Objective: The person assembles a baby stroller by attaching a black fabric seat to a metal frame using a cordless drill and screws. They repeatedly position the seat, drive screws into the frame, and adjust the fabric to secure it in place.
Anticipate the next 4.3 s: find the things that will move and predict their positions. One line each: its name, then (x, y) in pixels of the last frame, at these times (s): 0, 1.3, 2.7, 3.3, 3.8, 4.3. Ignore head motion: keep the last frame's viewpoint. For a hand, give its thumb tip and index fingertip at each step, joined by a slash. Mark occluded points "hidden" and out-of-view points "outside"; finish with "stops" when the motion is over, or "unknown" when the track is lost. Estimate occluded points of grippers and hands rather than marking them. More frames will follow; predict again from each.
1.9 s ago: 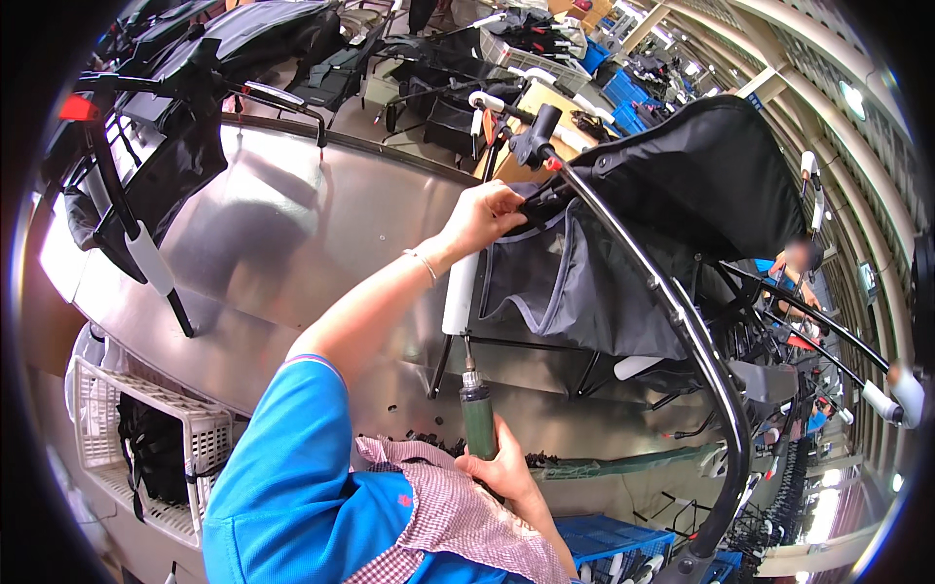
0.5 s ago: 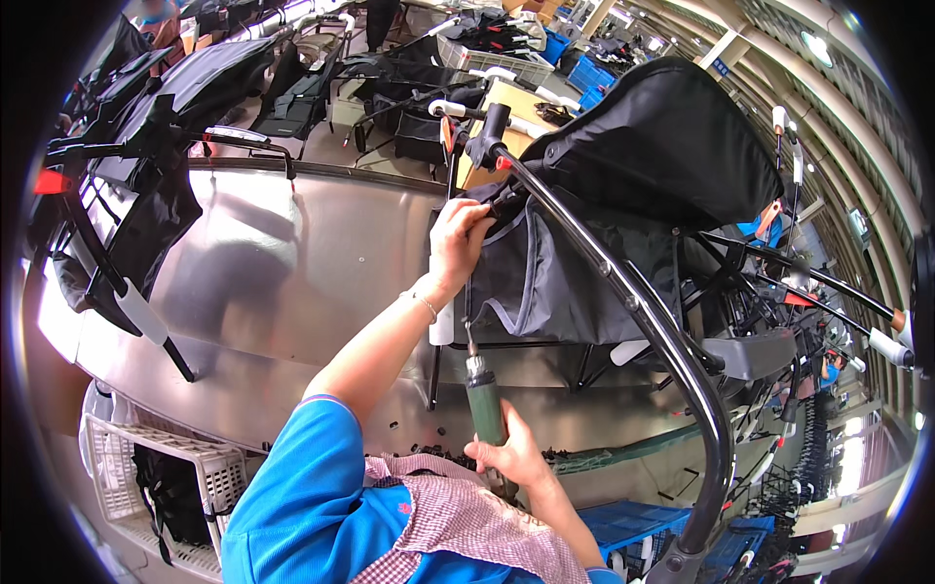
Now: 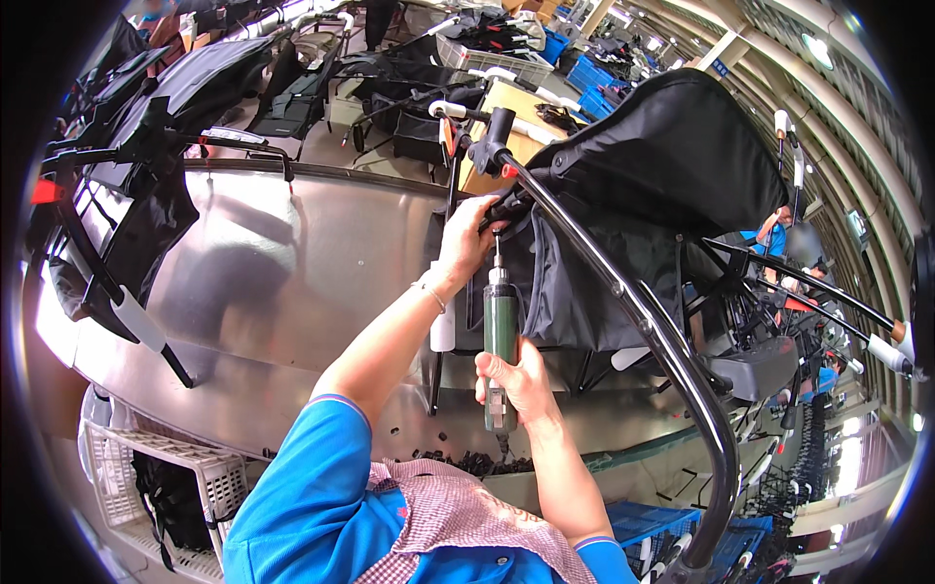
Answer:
green electric screwdriver: (500, 333) (498, 312) (504, 484) (481, 492) (485, 488) (489, 495)
stroller frame with black fabric seat: (611, 248) (627, 249) (572, 264) stops
small black clip with screw: hidden hidden hidden (438, 423) (458, 421) (471, 415)
left hand: (494, 227)/(495, 198) (496, 212)/(490, 197) (407, 460)/(404, 458) (432, 414)/(434, 420) (452, 412)/(449, 418) (468, 405)/(467, 409)
right hand: (479, 359)/(487, 349) (466, 320)/(470, 337) (500, 507)/(492, 474) (474, 534)/(481, 472) (476, 531)/(479, 471) (473, 536)/(488, 475)

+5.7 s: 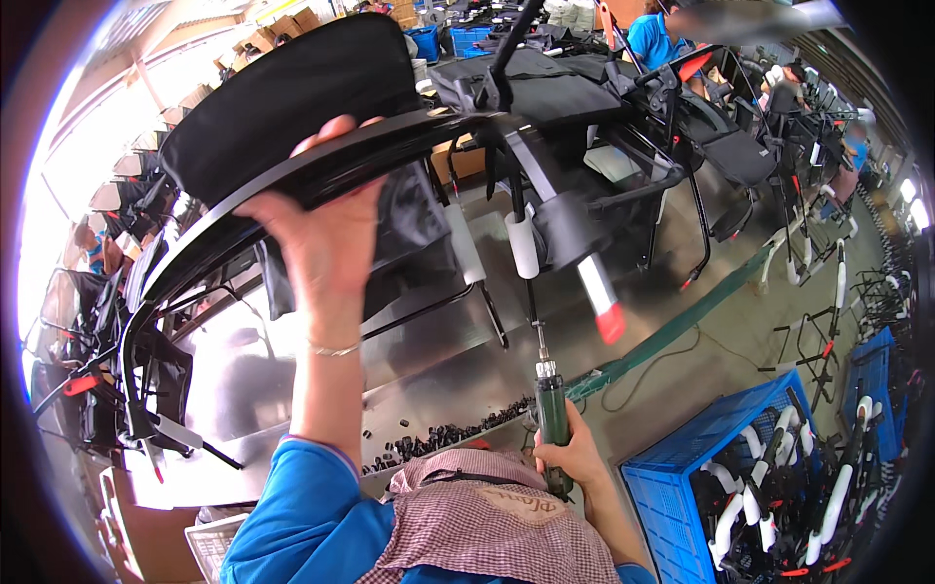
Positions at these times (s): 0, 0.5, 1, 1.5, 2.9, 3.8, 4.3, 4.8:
green electric screwdriver: (552, 416) (541, 358) (587, 369) (569, 369) (593, 347) (587, 352) (575, 352) (573, 344)
stroller frame with black fabric seat: (343, 204) (363, 224) (331, 236) (324, 228) (339, 225) (339, 228) (329, 235) (307, 229)
small black clip with screw: (538, 324) (506, 264) (570, 284) (549, 277) (549, 268) (541, 273) (524, 271) (523, 268)
left hand: (229, 215)/(310, 133) (420, 252)/(437, 229) (394, 155)/(406, 157) (413, 187)/(402, 179) (440, 184)/(433, 180) (418, 177)/(409, 185) (399, 194)/(392, 198) (381, 186)/(368, 198)
right hand: (530, 454)/(542, 398) (534, 405)/(527, 350) (576, 410)/(576, 360) (554, 409)/(558, 358) (592, 383)/(578, 337) (587, 387)/(571, 342) (573, 391)/(557, 342) (577, 379)/(564, 344)

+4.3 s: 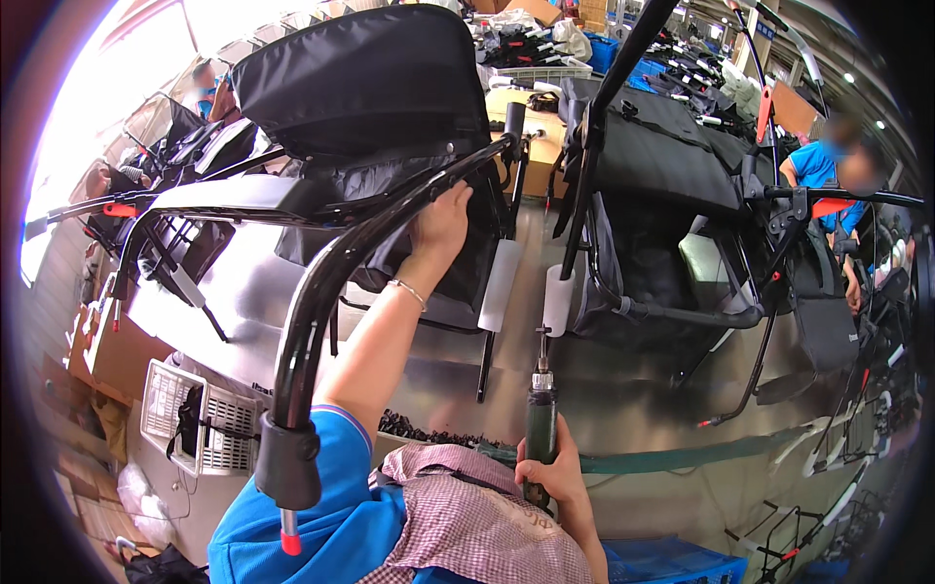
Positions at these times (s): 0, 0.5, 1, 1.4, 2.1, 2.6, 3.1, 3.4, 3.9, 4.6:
green electric screwdriver: (541, 434) (539, 428) (539, 431) (557, 438) (556, 412) (559, 412) (537, 353) (495, 282) (489, 265) (474, 256)
stroller frame with black fabric seat: (383, 197) (368, 181) (376, 182) (381, 189) (383, 187) (390, 185) (388, 189) (380, 189) (381, 186) (386, 179)
small black clip with screw: (544, 330) (541, 328) (540, 331) (561, 340) (555, 313) (557, 311) (520, 249) (466, 183) hidden hidden
left hand: (466, 191)/(460, 191) (456, 174)/(439, 180) (468, 178)/(463, 178) (488, 181)/(480, 181) (493, 170)/(489, 169) (485, 173)/(481, 172) (463, 182)/(459, 178) (454, 199)/(443, 187) (448, 186)/(447, 180) (469, 175)/(470, 171)
right hand: (512, 467)/(534, 413) (516, 462)/(536, 420) (514, 463)/(531, 422) (533, 466)/(550, 429) (532, 446)/(550, 398) (532, 446)/(551, 397) (512, 394)/(528, 340) (469, 317)/(489, 270) (453, 289)/(481, 250) (464, 238)/(461, 259)

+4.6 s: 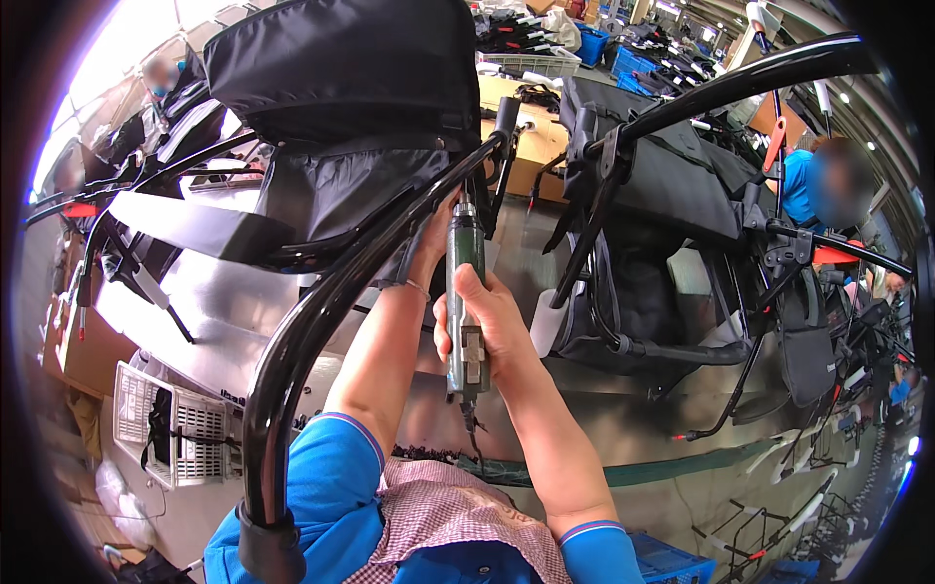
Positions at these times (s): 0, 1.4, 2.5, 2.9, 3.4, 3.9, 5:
green electric screwdriver: (466, 285) (475, 457) (464, 462) (449, 453) (468, 463) (481, 458) (509, 465)
stroller frame with black fabric seat: (365, 182) (361, 213) (361, 213) (361, 213) (361, 213) (361, 213) (359, 204)
small black clip with screw: hidden hidden hidden hidden (420, 379) (448, 373) (490, 376)
left hand: (461, 183)/(461, 177) (338, 428)/(336, 425) (418, 388)/(420, 386) (340, 402)/(337, 399) (410, 378)/(420, 376) (446, 361)/(457, 349) (458, 208)/(452, 202)
right hand: (458, 269)/(449, 283) (472, 486)/(463, 450) (448, 502)/(466, 438) (430, 493)/(453, 432) (448, 509)/(471, 440) (457, 499)/(483, 434) (483, 499)/(504, 447)

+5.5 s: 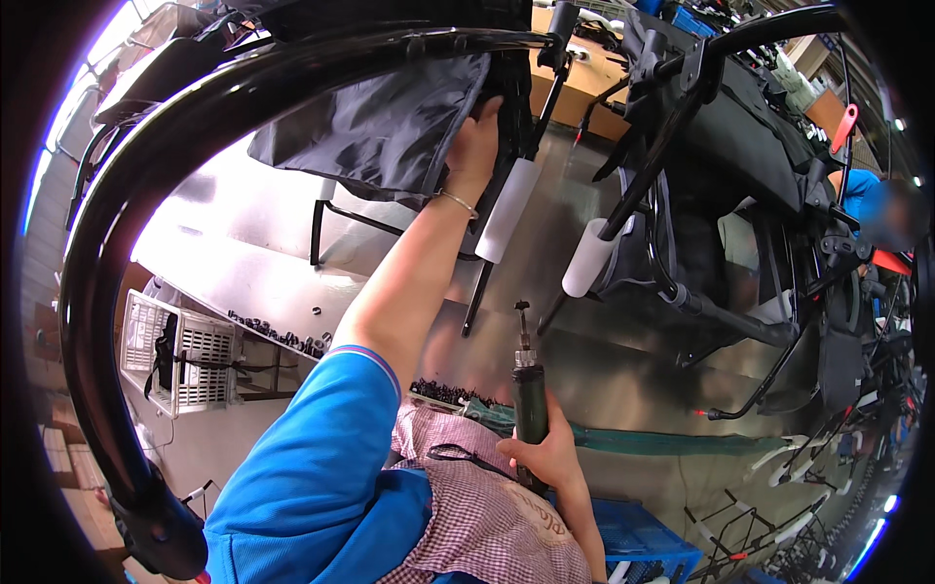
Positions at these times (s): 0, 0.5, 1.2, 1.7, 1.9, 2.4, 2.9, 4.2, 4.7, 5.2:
green electric screwdriver: (530, 409) (541, 413) (560, 413) (546, 292) (539, 239) (533, 212) (527, 202) (483, 358) (484, 378) (484, 378)
stroller frame with black fabric seat: (392, 102) (390, 107) (406, 101) (395, 100) (390, 96) (387, 100) (382, 96) (377, 92) (415, 109) (404, 91)
small black clip with screw: (522, 305) (534, 307) (560, 315) (534, 176) (526, 130) hidden hidden hidden hidden hidden
left hand: (491, 101)/(477, 96) (521, 109)/(509, 104) (539, 111)/(535, 107) (513, 116)/(507, 110) (513, 116)/(505, 108) (500, 129)/(499, 114) (503, 124)/(499, 110) (352, 277)/(360, 269) (359, 143)/(359, 139) (357, 112)/(362, 109)
right hand: (494, 447)/(531, 386) (506, 447)/(541, 389) (527, 444)/(558, 392) (508, 332)/(543, 272) (499, 278)/(538, 221) (494, 247)/(529, 199) (514, 214)/(512, 208) (478, 384)/(494, 344) (654, 174)/(447, 149) (343, 395)/(435, 315)

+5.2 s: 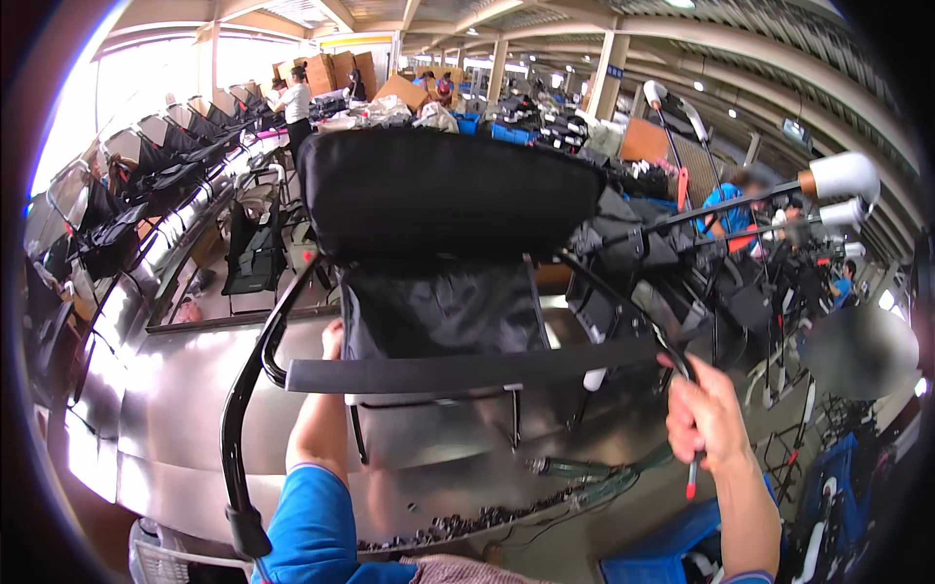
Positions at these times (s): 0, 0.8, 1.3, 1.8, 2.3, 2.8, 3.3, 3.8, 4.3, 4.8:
stroller frame with black fabric seat: (438, 299) (308, 311) (334, 326) (460, 311) (420, 325) (286, 368) (243, 389) stops
black strap with buckle: hidden hidden hidden hidden hidden hidden hidden hidden (137, 559) (216, 550)
left hand: (342, 324)/(341, 321) (189, 359)/(193, 363) (399, 367)/(391, 361) (386, 208)/(367, 179) (290, 258)/(288, 271) (164, 368)/(168, 366) (235, 571)/(233, 568) outside unknown
right hand: (677, 383)/(663, 364) (550, 229)/(551, 214) (383, 369)/(418, 317) (471, 398)/(481, 385) (501, 378)/(501, 390) (410, 363)/(405, 377) (416, 371)/(414, 365) (289, 542)/(292, 540) (229, 559)/(201, 521) (265, 575)/(247, 543)

